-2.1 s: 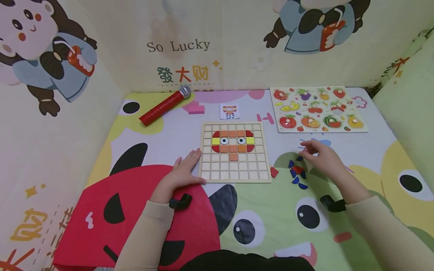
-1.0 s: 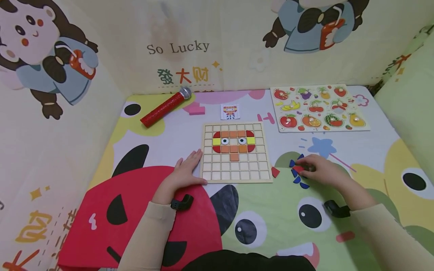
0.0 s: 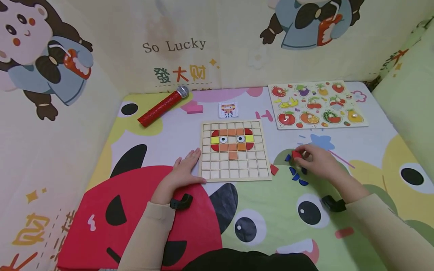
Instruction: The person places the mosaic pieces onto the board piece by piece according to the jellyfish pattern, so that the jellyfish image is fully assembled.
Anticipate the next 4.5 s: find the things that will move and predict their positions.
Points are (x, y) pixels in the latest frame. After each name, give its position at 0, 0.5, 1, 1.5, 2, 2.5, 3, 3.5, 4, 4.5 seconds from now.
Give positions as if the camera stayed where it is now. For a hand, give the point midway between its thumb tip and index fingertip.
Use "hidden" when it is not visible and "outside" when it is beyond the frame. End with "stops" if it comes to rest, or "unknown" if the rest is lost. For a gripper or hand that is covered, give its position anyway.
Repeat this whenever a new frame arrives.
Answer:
red quarter-circle mosaic piece: (296, 154) (259, 148) (243, 152) (242, 155) stops
right hand: (296, 158) (258, 151) (243, 154) (242, 157) (242, 158) (242, 158) (252, 151) (274, 166) (276, 170) (274, 171)

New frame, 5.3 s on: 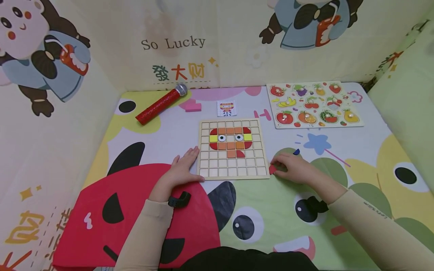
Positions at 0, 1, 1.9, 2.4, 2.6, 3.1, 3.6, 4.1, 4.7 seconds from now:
red quarter-circle mosaic piece: (272, 170) (227, 155) (224, 153) stops
right hand: (275, 171) (229, 158) (226, 155) (224, 155) (224, 155) (226, 156) (245, 142) (299, 139) (297, 153)

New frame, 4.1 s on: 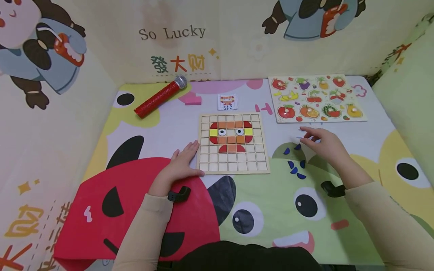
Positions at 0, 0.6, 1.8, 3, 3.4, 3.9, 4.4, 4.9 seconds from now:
blue semicircle mosaic piece: (298, 147) (297, 148) (295, 147) (244, 155) stops
right hand: (301, 135) (299, 148) (296, 150) (243, 159) (242, 161) (243, 160) (243, 163) (253, 155)

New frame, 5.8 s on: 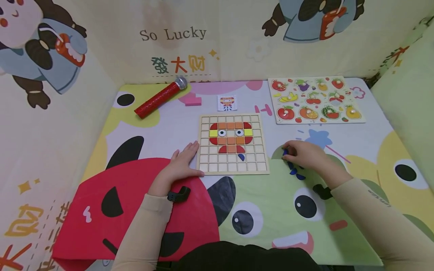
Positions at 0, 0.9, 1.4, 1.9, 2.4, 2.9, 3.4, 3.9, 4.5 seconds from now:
blue semicircle mosaic piece: (285, 151) (281, 150) (270, 150) (251, 160) (245, 165) stops
right hand: (284, 155) (282, 153) (268, 154) (249, 164) (244, 169) (243, 169) (248, 171) (249, 170) (292, 163)

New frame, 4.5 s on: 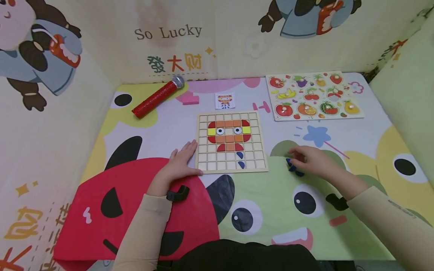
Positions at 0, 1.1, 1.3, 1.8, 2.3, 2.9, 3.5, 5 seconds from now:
blue semicircle mosaic piece: (289, 161) (287, 158) (286, 157) (286, 156) (254, 151) (234, 153) (231, 155) (231, 157)
right hand: (291, 160) (289, 160) (287, 160) (286, 159) (254, 155) (232, 156) (229, 158) (228, 162)

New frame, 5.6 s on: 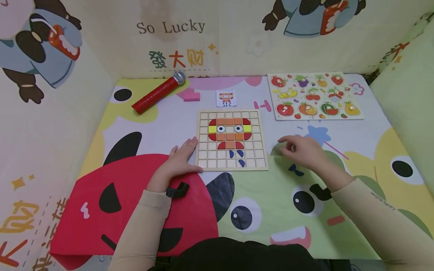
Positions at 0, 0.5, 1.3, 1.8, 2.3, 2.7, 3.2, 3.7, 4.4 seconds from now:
blue semicircle mosaic piece: (298, 159) (298, 159) (297, 155) (293, 154) (293, 154) (292, 153) (292, 152) (286, 150) (237, 156)
right hand: (279, 148) (303, 161) (299, 158) (296, 155) (295, 159) (295, 156) (293, 155) (288, 153) (238, 159)

